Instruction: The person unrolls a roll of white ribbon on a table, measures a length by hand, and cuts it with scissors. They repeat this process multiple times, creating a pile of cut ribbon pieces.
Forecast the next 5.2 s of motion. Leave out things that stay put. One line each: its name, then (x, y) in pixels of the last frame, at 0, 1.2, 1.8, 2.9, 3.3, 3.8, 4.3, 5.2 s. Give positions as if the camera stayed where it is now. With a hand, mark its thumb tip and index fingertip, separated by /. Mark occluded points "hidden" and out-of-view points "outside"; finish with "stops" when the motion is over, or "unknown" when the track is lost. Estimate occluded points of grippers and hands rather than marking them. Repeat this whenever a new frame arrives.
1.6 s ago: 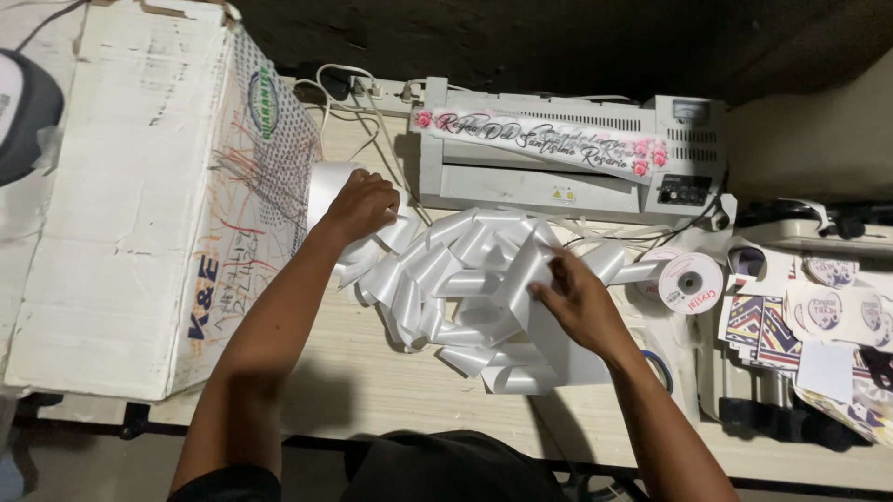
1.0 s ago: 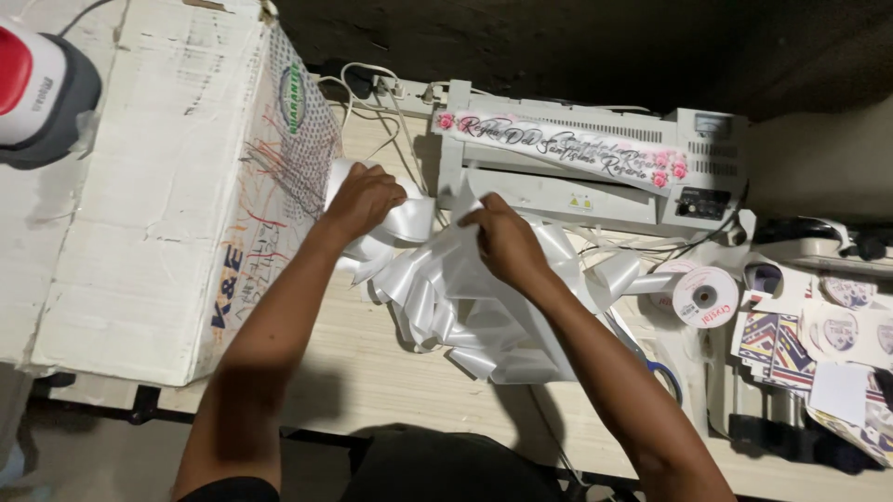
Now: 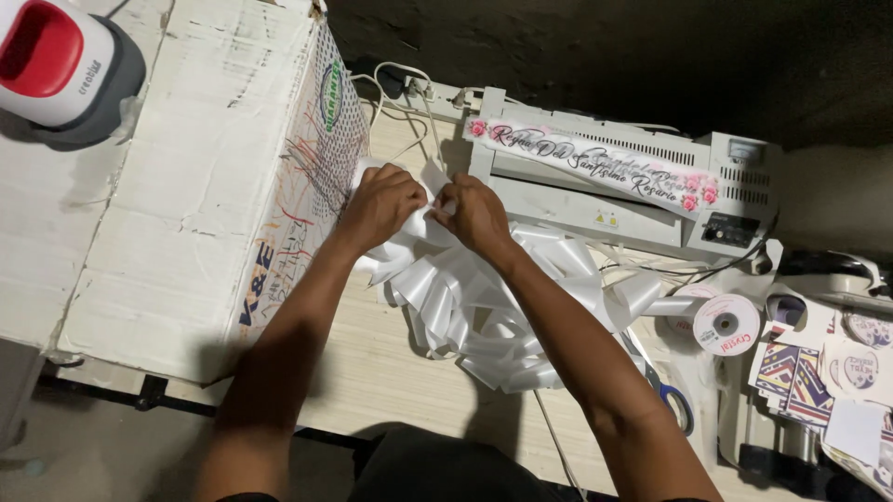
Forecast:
long unrolled white ribbon: (481, 304) (488, 298) (502, 283) (562, 337) (581, 358) (584, 390) (556, 360) (529, 329)
left hand: (421, 203)/(419, 199) (424, 190)/(415, 180) (423, 256)/(433, 230) (502, 222)/(515, 199) (482, 289)/(499, 271) (612, 352)/(624, 324) (560, 320)/(576, 313) (319, 197)/(336, 160)
right hand: (435, 218)/(443, 203) (433, 193)/(440, 186) (470, 157)/(475, 161) (643, 379)/(647, 371) (659, 335)/(652, 328) (644, 387)/(626, 338) (593, 352)/(589, 341) (711, 390)/(705, 389)

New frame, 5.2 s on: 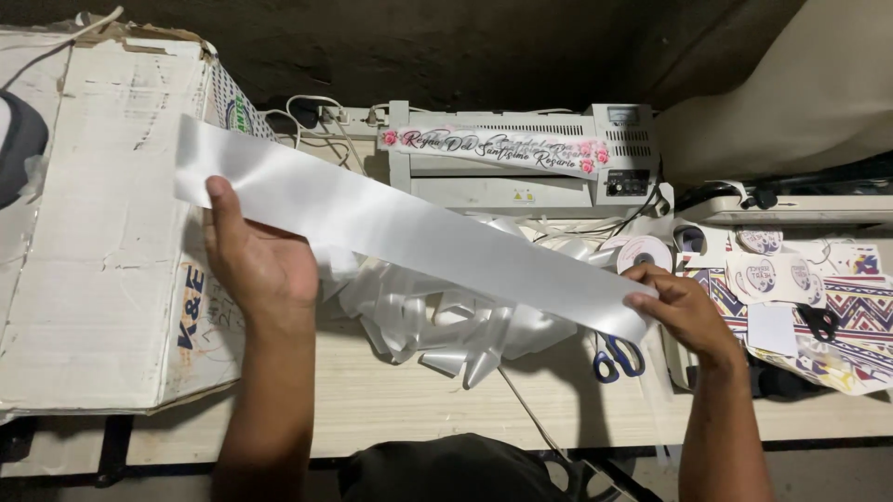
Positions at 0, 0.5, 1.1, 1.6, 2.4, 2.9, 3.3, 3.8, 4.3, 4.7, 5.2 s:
left hand: (223, 185)/(238, 160) (499, 308)/(500, 291) (496, 292)/(469, 256) (496, 290)/(489, 296) (496, 288)/(488, 294) (503, 273)/(497, 265) (335, 129)/(332, 134) (279, 117)/(282, 129) (291, 140)/(295, 151) (292, 172)/(299, 182) (297, 180)/(300, 187)
right hand: (620, 305)/(618, 308) (511, 304)/(516, 265) (523, 289)/(529, 290) (538, 283)/(538, 279) (541, 281)/(539, 278) (531, 268)/(529, 265) (534, 312)/(525, 296) (565, 280)/(563, 281) (570, 273)/(560, 280) (564, 279)/(565, 276) (562, 281)/(567, 283)

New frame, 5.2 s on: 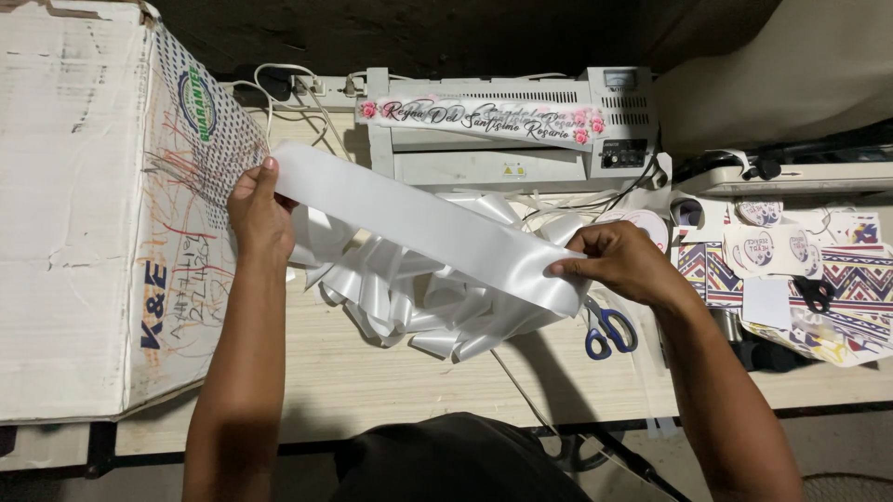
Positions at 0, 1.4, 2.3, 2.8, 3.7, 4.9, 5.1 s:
blue-handled scissors: (603, 323) (603, 323) (603, 323) (603, 323) (603, 323) (571, 354) (513, 357)
long unrolled white ribbon: (435, 265) (465, 256) (472, 275) (468, 298) (495, 295) (467, 274) (463, 271)
left hand: (268, 161)/(273, 168) (249, 169)/(258, 176) (308, 211)/(308, 217) (478, 289)/(460, 291) (492, 288)/(484, 292) (431, 248)/(443, 232) (440, 258)/(451, 248)
right hand: (556, 268)/(560, 269) (757, 243)/(752, 247) (655, 231)/(650, 236) (489, 280)/(486, 274) (529, 274)/(522, 257) (563, 380)/(562, 336) (521, 423)/(506, 377)

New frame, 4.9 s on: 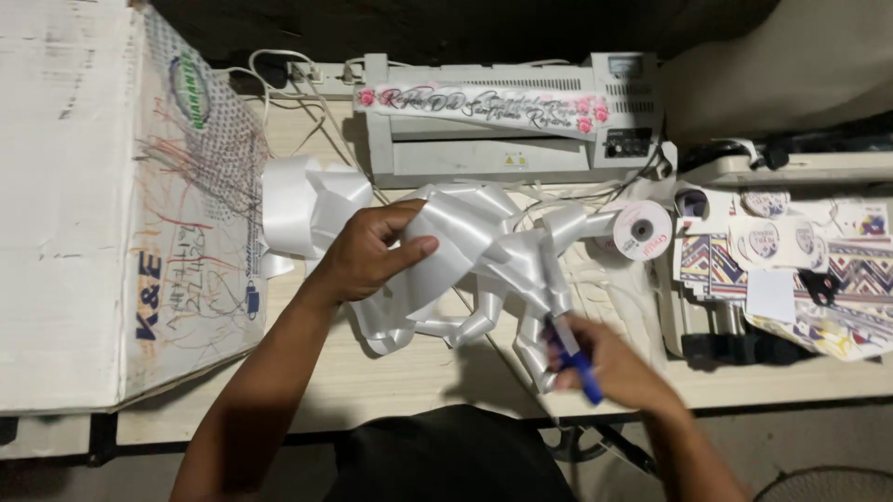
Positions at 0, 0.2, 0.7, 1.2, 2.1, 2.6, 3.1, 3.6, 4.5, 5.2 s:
blue-handled scissors: (572, 351) (511, 354) (501, 341) (501, 340) (501, 339) (502, 336) (500, 336) (503, 333) stops
left hand: (432, 241)/(445, 223) (441, 251)/(452, 241) (452, 266)/(467, 256) (457, 266)/(474, 244) (464, 265)/(482, 242) (466, 269)/(484, 249) (474, 274)/(483, 268) (471, 272)/(488, 253) (479, 283)/(478, 279) (483, 291)/(490, 290)
right hand: (563, 377)/(563, 331) (519, 421)/(505, 372) (510, 408)/(502, 367) (512, 408)/(510, 370) (513, 411)/(507, 373) (514, 408)/(509, 371) (513, 414)/(501, 369) (505, 401)/(512, 375) (499, 389)/(507, 372) (501, 403)/(499, 369)

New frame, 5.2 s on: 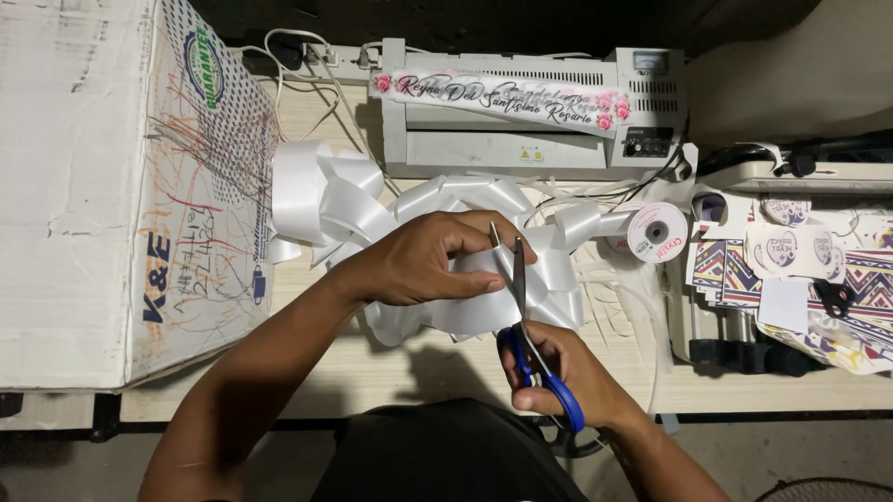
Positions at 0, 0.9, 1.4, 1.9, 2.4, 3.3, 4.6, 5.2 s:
blue-handled scissors: (525, 329) (524, 326) (604, 276) (599, 296) (597, 324) stops
long unrolled white ribbon: (486, 276) (487, 276) (514, 271) (514, 271) (497, 277) (466, 277) (447, 266) (467, 278)
cut white ribbon piece: hidden hidden (428, 291) (419, 294) (444, 309) (433, 171) (304, 118) (314, 109)
left hand: (500, 289)/(507, 288) (502, 296)/(522, 280) (454, 272)/(461, 273) (435, 273)/(446, 273) (449, 290)/(462, 289) (396, 219)/(394, 200) (278, 106)/(275, 113) (77, 88)/(162, 129)
right hand: (513, 402)/(510, 367) (507, 381)/(516, 367) (580, 327)/(593, 284) (598, 321)/(618, 302) (500, 284)/(499, 237) (542, 190)/(539, 185) (498, 230)/(493, 227) (553, 173)/(560, 161)

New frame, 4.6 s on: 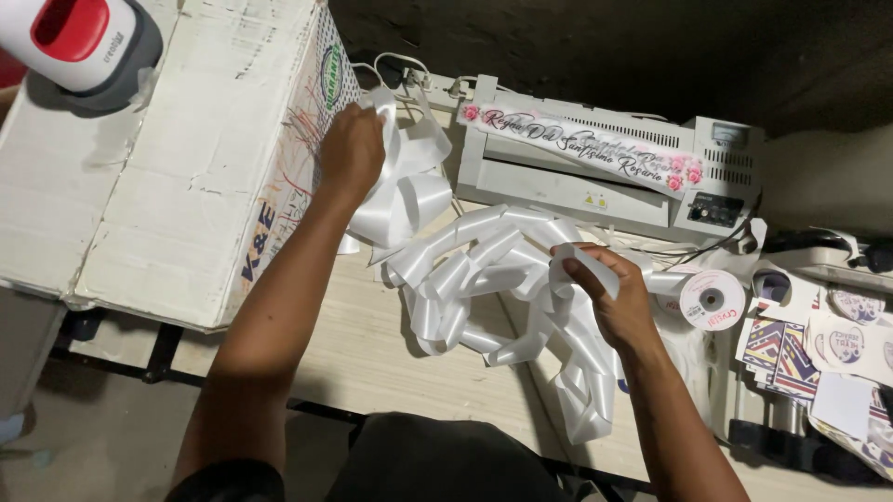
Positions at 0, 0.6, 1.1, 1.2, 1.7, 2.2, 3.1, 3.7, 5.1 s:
long unrolled white ribbon: (516, 290) (540, 304) (609, 306) (604, 309) (579, 283) (552, 273) (559, 273) (580, 285) (546, 280)
cut white ribbon piece: (405, 137) (417, 130) (428, 123) stops
left hand: (384, 123)/(379, 128) (343, 91)/(374, 129) (558, 259)/(569, 250) (534, 256)/(544, 229) (564, 329)/(568, 285) (509, 224)/(497, 216) (475, 277)/(474, 247) (480, 249)/(480, 226) (496, 262)/(526, 267)
right hand: (567, 266)/(561, 263) (636, 222)/(643, 212) (757, 158)/(734, 164) (863, 136)/(811, 128) (741, 172)/(755, 145) (642, 231)/(676, 195) (847, 159)/(839, 159) (846, 166)/(884, 155) (719, 174)/(694, 168)

